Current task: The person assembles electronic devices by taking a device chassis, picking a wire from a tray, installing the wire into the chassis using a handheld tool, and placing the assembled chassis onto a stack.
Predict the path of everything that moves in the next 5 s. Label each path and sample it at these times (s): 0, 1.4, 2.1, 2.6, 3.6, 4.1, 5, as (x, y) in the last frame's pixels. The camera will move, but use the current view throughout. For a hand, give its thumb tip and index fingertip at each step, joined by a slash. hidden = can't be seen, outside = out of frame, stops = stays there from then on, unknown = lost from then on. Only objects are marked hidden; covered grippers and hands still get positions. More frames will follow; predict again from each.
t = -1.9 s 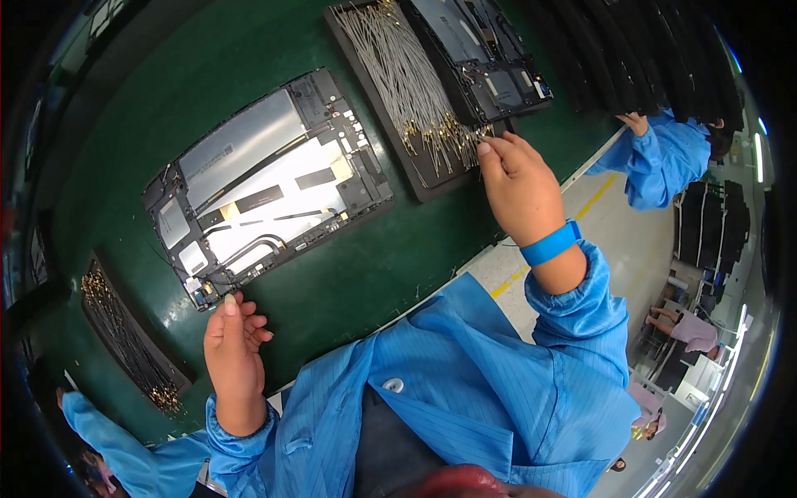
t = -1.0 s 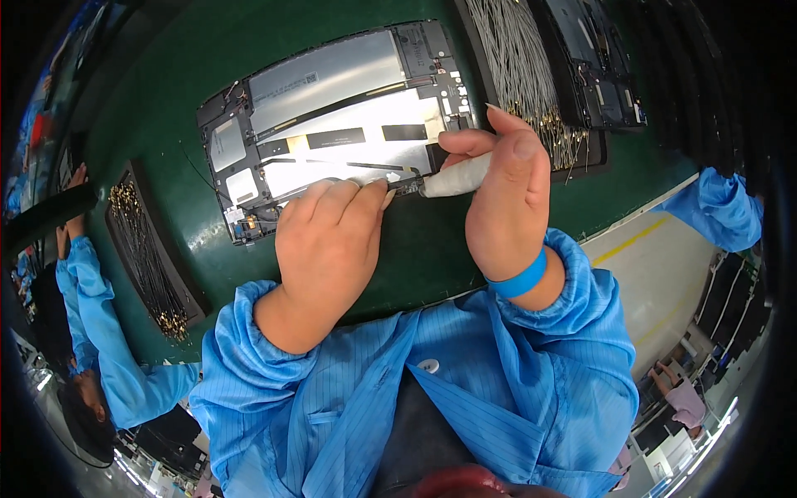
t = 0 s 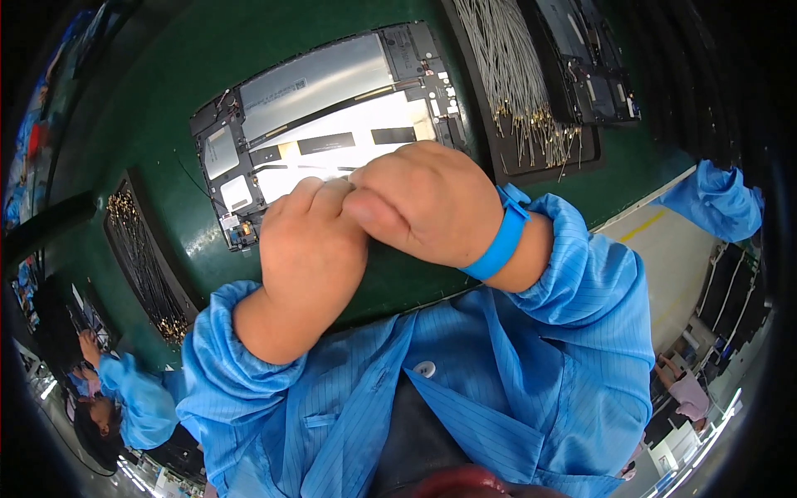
black and silver device chassis: (326, 131) (129, 75) stops
black and silver device chassis: hidden outside (325, 156) (319, 133) stops
white taped hand tool: hidden outside hidden hidden (365, 256) (418, 281) (307, 207)
black wire with gold connectors: hidden hidden hidden (142, 229) (269, 216) (326, 257) (306, 217)
left hand: (349, 217)/(354, 197) (190, 156)/(214, 143) (195, 190)/(182, 185) (143, 239)/(145, 241) (242, 233)/(225, 227) (323, 269)/(319, 247) (307, 234)/(300, 217)
right hand: (366, 197)/(373, 173) outside (311, 296)/(324, 299) (307, 240)/(319, 247) (280, 204)/(302, 214) (341, 253)/(341, 263) (316, 186)/(312, 151)

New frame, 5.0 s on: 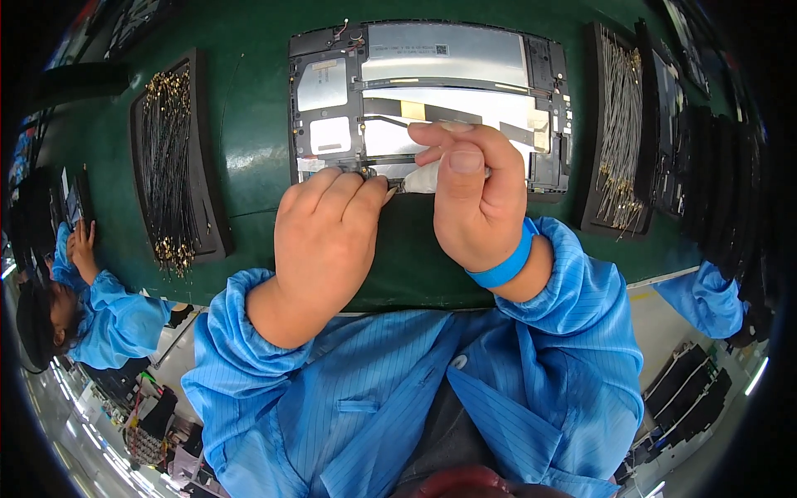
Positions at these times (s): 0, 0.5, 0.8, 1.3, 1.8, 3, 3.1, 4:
white taped hand tool: (423, 179) (433, 157) (438, 145) (440, 164) (393, 138) hidden hidden (543, 189)
black wire with gold connectors: (394, 186) (260, 209) (310, 209) (344, 215) (353, 210) (383, 56) stops
gray wire with gold connectors: hidden hidden hidden hidden hidden (622, 219) (590, 257) (490, 183)
left hand: (377, 202)/(381, 183) (364, 210)/(372, 189) (330, 219)/(326, 218) (347, 238)/(347, 224) (356, 245)/(358, 230) (350, 234)/(347, 212) (386, 277)/(383, 231) (445, 189)/(457, 175)
right hand: (448, 163)/(449, 126) (367, 198)/(377, 182) (458, 102)/(441, 90) (459, 85)/(436, 69) (378, 151)/(371, 125) (614, 234)/(611, 234) (585, 269)/(585, 265) (593, 155)/(570, 135)

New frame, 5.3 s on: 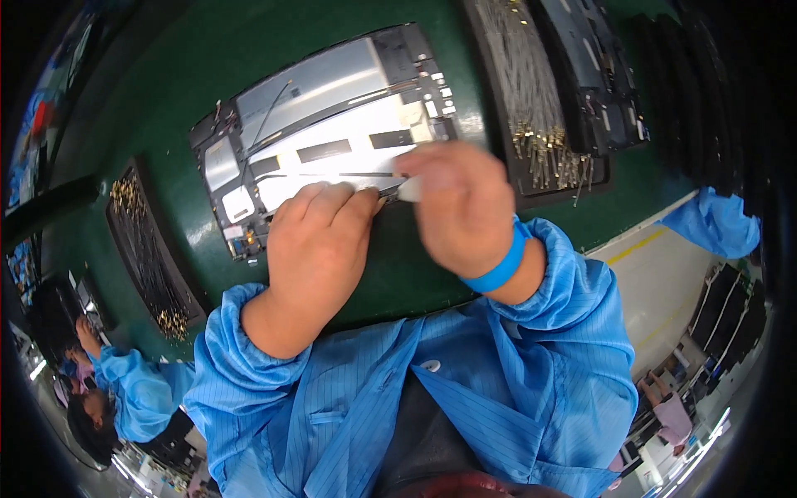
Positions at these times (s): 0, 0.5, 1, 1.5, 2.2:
black and silver device chassis: (324, 137) (318, 141) (318, 141) (318, 141) (179, 51)
black and silver device chassis: (595, 72) (595, 72) (572, 46) (623, 85) (623, 85)
white taped hand tool: (411, 189) (587, 194) (614, 168) (515, 126) (240, 101)
left hand: (362, 216)/(365, 202) (129, 170)/(116, 157) (211, 198)/(198, 188) (208, 208)/(204, 200) (139, 220)/(160, 207)
right hand: (418, 174)/(420, 164) (620, 123)/(606, 117) (637, 115)/(620, 129) (643, 165)/(632, 167) (200, 23)/(237, 55)

